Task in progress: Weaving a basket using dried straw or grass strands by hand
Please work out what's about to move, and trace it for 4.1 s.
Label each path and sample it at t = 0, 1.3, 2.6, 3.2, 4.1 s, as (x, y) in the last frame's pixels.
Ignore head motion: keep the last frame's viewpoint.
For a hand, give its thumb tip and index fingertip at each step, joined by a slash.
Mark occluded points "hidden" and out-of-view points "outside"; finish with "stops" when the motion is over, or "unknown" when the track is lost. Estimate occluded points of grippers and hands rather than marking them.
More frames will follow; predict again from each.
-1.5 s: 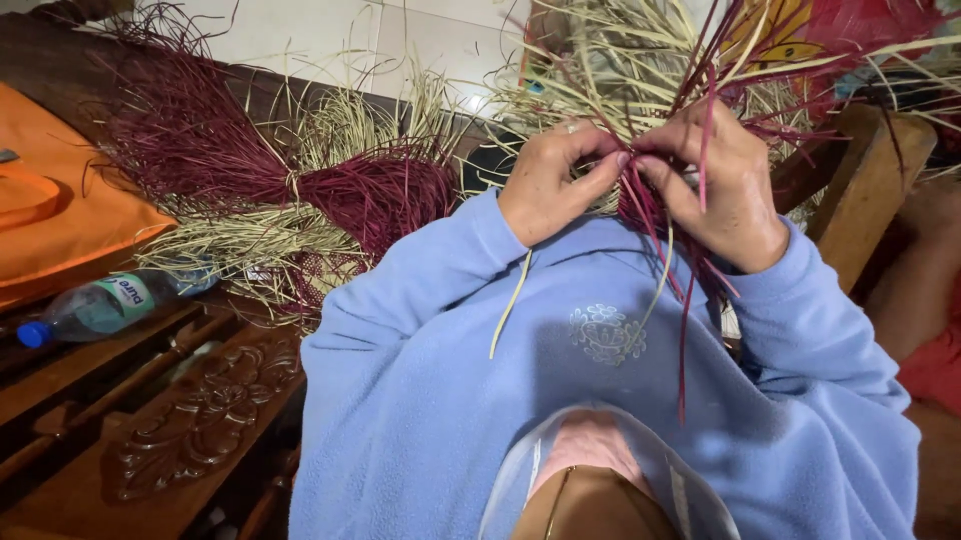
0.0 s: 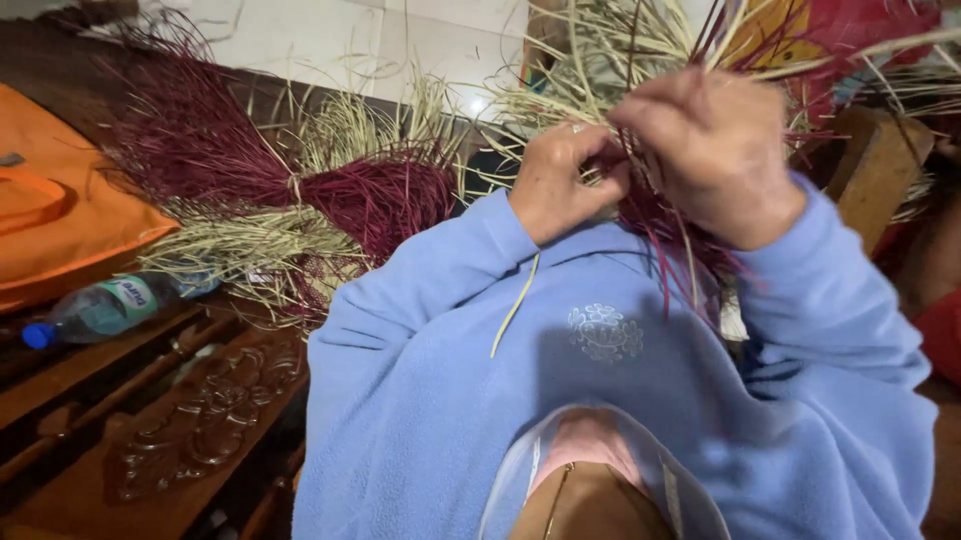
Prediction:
partly woven straw basket: (638, 127) (661, 125) (645, 127) (650, 130) (649, 138)
left hand: (633, 171)/(619, 156) (639, 154)/(629, 134) (615, 151)/(608, 158) (624, 148)/(615, 154) (632, 164)/(616, 158)
right hand: (632, 123)/(623, 110) (630, 215)/(658, 185) (622, 184)/(626, 161) (622, 192)/(616, 192) (626, 182)/(639, 176)

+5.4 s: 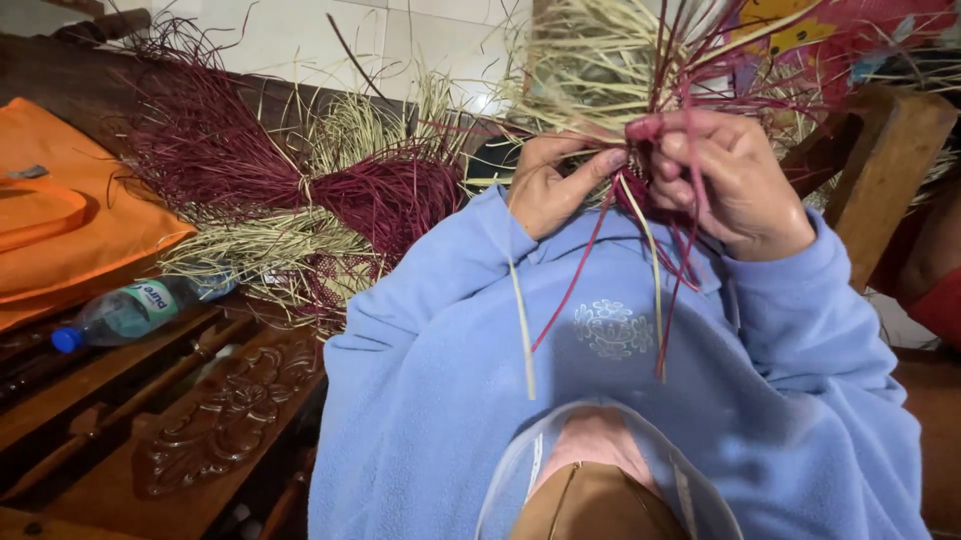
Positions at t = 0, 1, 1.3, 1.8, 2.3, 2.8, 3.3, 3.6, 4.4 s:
left hand: (620, 156)/(626, 136) (622, 143)/(624, 142) (612, 143)/(620, 142) (627, 142)/(619, 136) (627, 134)/(614, 119) (626, 145)/(623, 130) (622, 139)/(616, 125) (631, 151)/(624, 129) (624, 139)/(618, 139)
right hand: (660, 143)/(635, 132) (625, 161)/(635, 140) (628, 140)/(639, 133) (630, 142)/(640, 136) (639, 142)/(635, 120) (663, 122)/(650, 115) (652, 134)/(658, 133) (610, 157)/(614, 149) (630, 154)/(629, 150)

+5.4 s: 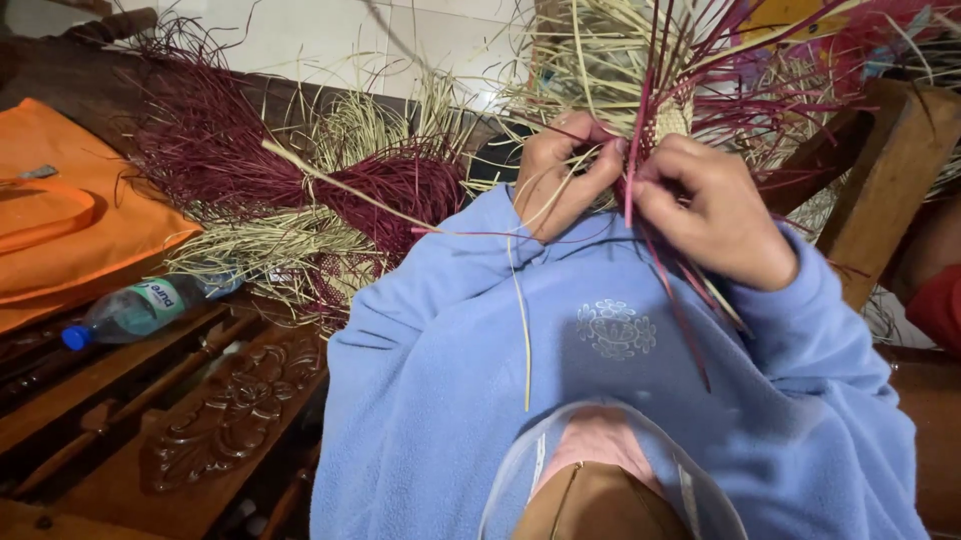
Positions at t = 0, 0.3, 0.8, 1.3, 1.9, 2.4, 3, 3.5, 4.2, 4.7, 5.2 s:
partly woven straw basket: (655, 120) (651, 115) (655, 111) (650, 104) (653, 108) (654, 106) (646, 115) (647, 112) (648, 114) (632, 117) (659, 66)
left hand: (619, 143)/(616, 144) (627, 148)/(623, 144) (628, 140)/(621, 135) (630, 139)/(622, 133) (620, 132)/(619, 123) (629, 155)/(621, 146) (612, 136)/(615, 140) (622, 145)/(619, 142) (610, 139)/(615, 143) (620, 151)/(621, 150) (634, 106)/(636, 113)
right hand: (637, 178)/(650, 186) (671, 121)/(665, 120) (627, 174)/(632, 170) (653, 107)/(634, 99) (678, 107)/(684, 109) (613, 163)/(609, 143) (634, 163)/(657, 137) (641, 126)/(645, 110) (624, 168)/(625, 165) (622, 91)/(627, 91) (622, 175)/(613, 147)

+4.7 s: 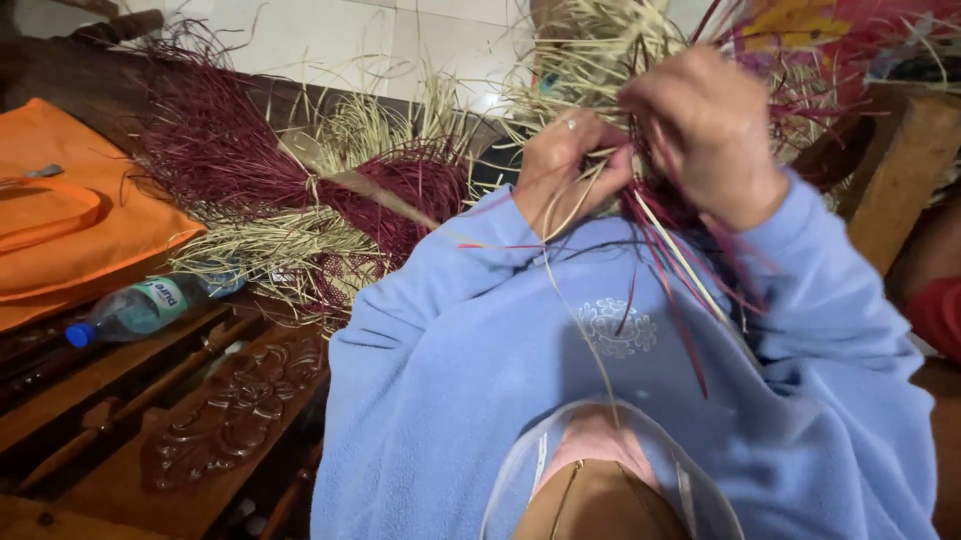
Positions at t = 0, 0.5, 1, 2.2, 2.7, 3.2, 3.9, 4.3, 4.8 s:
partly woven straw basket: (634, 120) (634, 83) (640, 115) (645, 133) (448, 149) stops
tied bundle of maroon straw: (312, 186) (312, 186) (312, 186) (312, 186) (312, 186) (312, 186) (287, 200) (279, 207) (274, 201)
left hand: (621, 151)/(623, 150) (635, 107)/(638, 114) (651, 87)/(638, 77) (615, 149)/(582, 177) (391, 140)/(386, 136) (351, 162)/(342, 203) (390, 198)/(355, 213) (371, 200)/(356, 208) (327, 177)/(337, 188)
right hand: (623, 91)/(629, 91) (623, 173)/(614, 146) (680, 253)/(692, 242) unknown

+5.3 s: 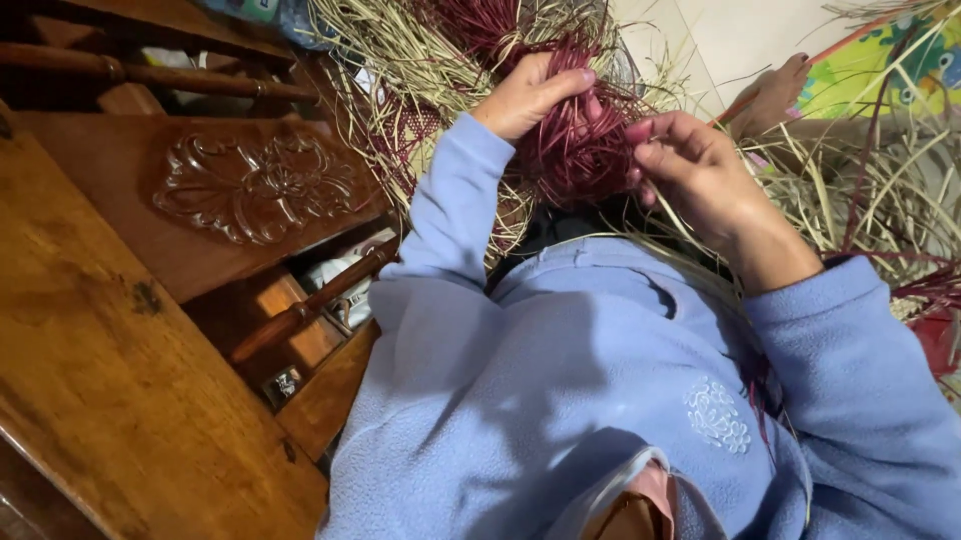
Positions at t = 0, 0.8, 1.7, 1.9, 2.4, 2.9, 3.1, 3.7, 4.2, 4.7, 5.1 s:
tied bundle of maroon straw: (518, 48) (511, 51) (519, 49) (520, 47) (520, 45) (522, 50) (521, 51) (537, 65) (529, 70) (583, 97) (583, 97)
single maroon straw strand: hidden hidden hidden hidden (616, 150) (615, 156) (613, 158) (692, 187) (758, 278) (829, 377) (895, 468)
left hand: (596, 78)/(594, 100) (609, 120)/(604, 112) (604, 139)/(608, 107) (606, 140)/(609, 108) (611, 148)/(613, 110) (610, 150)/(614, 117) (604, 147)/(612, 116) (600, 94)/(565, 66) (569, 117)/(559, 71) (914, 456)/(932, 448) (901, 476)/(893, 450)
right hand: (640, 155)/(631, 141) (619, 127)/(618, 138) (622, 139)/(620, 144) (612, 143)/(616, 144) (618, 157)/(622, 157) (621, 162)/(626, 155) (619, 165)/(630, 154) (712, 218)/(712, 219) (750, 404)/(743, 392) outside/(953, 515) (882, 469)/(897, 468)

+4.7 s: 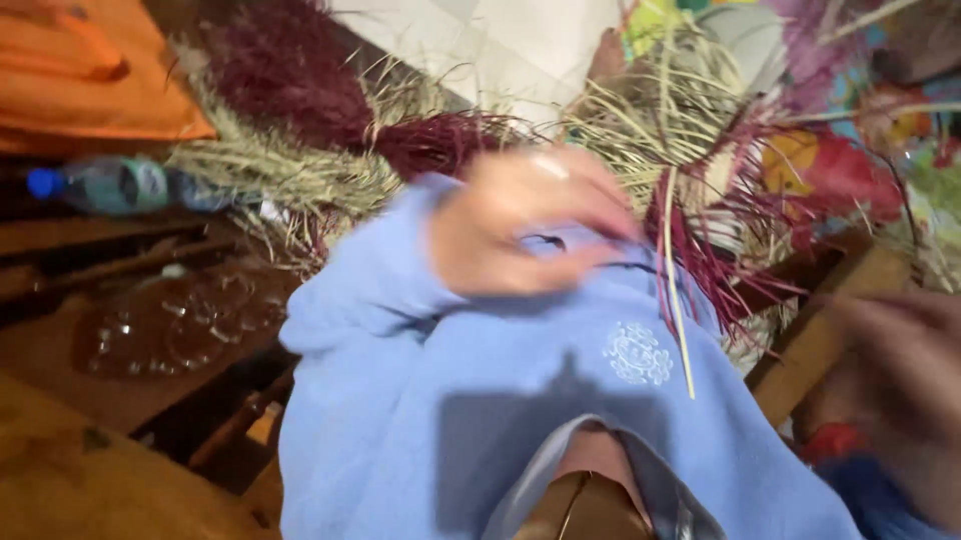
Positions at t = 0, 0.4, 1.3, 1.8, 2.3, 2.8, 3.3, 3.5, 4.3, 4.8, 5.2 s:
single maroon straw strand: (630, 232) (716, 275) (728, 239) (724, 242) (719, 245) (716, 239) (631, 185) (605, 137) (682, 226) (757, 233) (684, 282)
left hand: (606, 242)/(621, 231) (715, 278)/(704, 262) (648, 160)/(647, 167) (454, 39)/(454, 47) (715, 244)/(712, 236) (707, 197)/(697, 201) (475, 52)/(478, 43) (354, 3)/(371, 9) (631, 172)/(628, 165) (512, 104)/(516, 107) (718, 240)/(738, 225)
right hand: (797, 331)/(785, 290) (713, 283)/(721, 275) (796, 286)/(793, 289) (921, 331)/(920, 327) (720, 249)/(722, 249) (731, 253)/(731, 252) (765, 277)/(776, 287) (774, 276)/(782, 287) (712, 250)/(720, 253) (787, 246)/(790, 245) (717, 237)/(722, 237)

